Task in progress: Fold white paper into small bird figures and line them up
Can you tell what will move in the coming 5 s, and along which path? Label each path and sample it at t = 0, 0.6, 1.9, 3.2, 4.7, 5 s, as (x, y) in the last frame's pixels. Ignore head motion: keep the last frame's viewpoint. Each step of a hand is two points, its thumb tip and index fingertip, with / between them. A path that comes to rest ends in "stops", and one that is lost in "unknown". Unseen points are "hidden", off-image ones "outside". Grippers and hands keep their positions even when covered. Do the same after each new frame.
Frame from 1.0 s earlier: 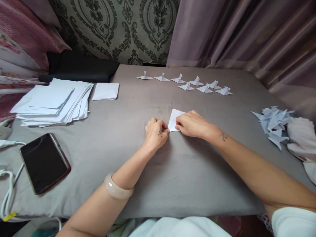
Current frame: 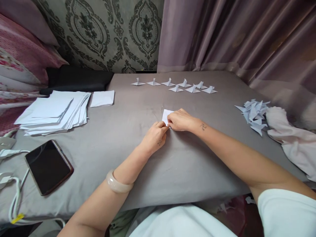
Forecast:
left hand: (162, 132)/(170, 130) (163, 132)/(171, 129) (162, 132)/(165, 127) (161, 126)/(161, 122) (154, 122)/(156, 122) (156, 125)/(161, 123)
right hand: (171, 123)/(173, 126) (182, 127)/(178, 127) (178, 134)/(172, 128) (176, 135)/(168, 130) (172, 137)/(166, 131) (176, 133)/(170, 130)

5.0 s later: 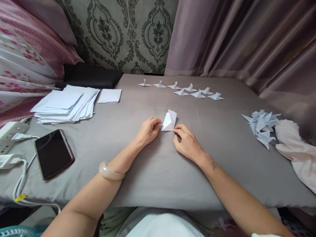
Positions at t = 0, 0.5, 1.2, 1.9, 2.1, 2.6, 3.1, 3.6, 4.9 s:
left hand: (157, 125)/(162, 125) (161, 127)/(170, 126) (169, 133)/(171, 132) (167, 137)/(166, 139) (168, 138)/(166, 140) (168, 134)/(168, 136) (167, 130)/(164, 134) (167, 130)/(165, 132) (167, 129)/(165, 132)
right hand: (177, 135)/(171, 132) (179, 127)/(180, 122) (186, 128)/(180, 123) (181, 138)/(178, 139) (179, 138)/(178, 142) (179, 136)/(178, 140) stops

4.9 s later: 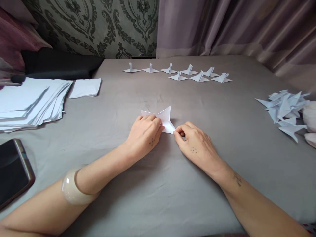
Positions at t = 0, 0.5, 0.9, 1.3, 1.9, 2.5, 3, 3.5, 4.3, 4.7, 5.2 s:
white origami paper: (163, 119) (163, 119) (164, 119) (163, 119) (163, 118) (162, 117) (163, 119) (162, 120) (175, 119) (173, 119) (171, 119)
left hand: (161, 126)/(159, 129) (161, 126)/(158, 129) (162, 127)/(158, 129) (162, 127)/(158, 128) (162, 126)/(159, 128) (159, 125)/(157, 127) (159, 125)/(159, 127) (157, 129)/(159, 130) (159, 135)/(164, 134) (162, 131)/(164, 133) (162, 129)/(163, 131)
right hand: (178, 133)/(177, 137) (178, 133)/(178, 137) (180, 134)/(180, 136) (180, 135)/(169, 135) (163, 145)/(164, 134) (160, 144)/(160, 128) (169, 145)/(171, 139) (187, 133)/(183, 135) (179, 135)/(176, 136) (176, 128)/(179, 134) (180, 126)/(180, 131)

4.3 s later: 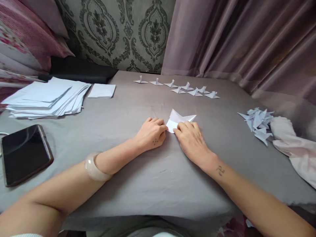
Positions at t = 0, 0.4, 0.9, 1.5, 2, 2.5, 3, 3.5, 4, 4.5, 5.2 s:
left hand: (163, 131)/(167, 133) (165, 129)/(166, 132) (165, 128)/(166, 130) (165, 128)/(164, 129) (161, 128)/(164, 127) (161, 129)/(166, 130) (164, 129)/(165, 131) (164, 128)/(165, 131) (164, 128)/(163, 127) (163, 126)/(171, 128) (168, 133)/(171, 134)
right hand: (179, 133)/(176, 135) (177, 127)/(179, 133) (180, 125)/(179, 130) (181, 126)/(179, 129) (179, 126)/(177, 128) (181, 127)/(176, 127) (181, 127)/(177, 128) (182, 127)/(177, 127) (181, 128)/(177, 127) (180, 128)/(176, 127) (190, 120)/(187, 120)

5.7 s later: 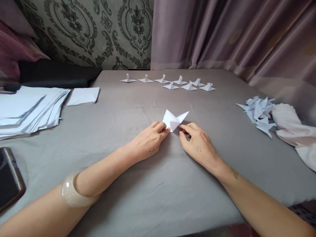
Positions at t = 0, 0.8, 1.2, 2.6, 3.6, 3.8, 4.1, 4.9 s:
white origami paper: (173, 120) (171, 120) (171, 120) (173, 120) (168, 123) (165, 124) (164, 128) (175, 119)
left hand: (162, 136)/(171, 132) (171, 143)/(173, 133) (172, 146)/(172, 134) (162, 134)/(164, 132) (170, 124)/(173, 123) (170, 129)/(171, 126) (169, 130)/(170, 127) (154, 104)/(168, 116)
right hand: (183, 132)/(177, 127) (182, 138)/(175, 130) (183, 140)/(173, 133) (182, 135)/(177, 129) (176, 131)/(177, 135) (176, 132)/(175, 133) (178, 134)/(173, 135) (183, 125)/(180, 125)

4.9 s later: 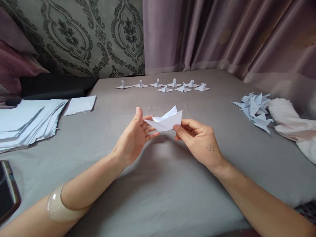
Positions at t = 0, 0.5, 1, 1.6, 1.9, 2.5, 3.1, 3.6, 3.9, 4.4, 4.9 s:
white origami paper: (166, 121) (161, 136) (157, 143) (159, 145) (160, 147) (166, 137) (165, 138) (159, 140) (157, 143) (155, 146) (162, 143)
left hand: (142, 108)/(159, 119) (160, 127)/(161, 126) (164, 136)/(162, 138) (168, 138)/(173, 136) (169, 136)/(172, 137) (165, 132)/(169, 131) (167, 133)/(170, 132) (160, 123)/(163, 121) (163, 129)/(166, 122) (165, 137)/(165, 125) (159, 130)/(164, 127)
right hand: (174, 127)/(172, 127) (172, 137)/(170, 127) (172, 138)/(171, 140) (170, 141)/(172, 143) (171, 141)/(174, 145) (173, 140)/(172, 136) (174, 138)/(172, 137) (171, 145)/(169, 136) (170, 149)/(163, 137) (168, 153)/(158, 141) (169, 142)/(166, 141)

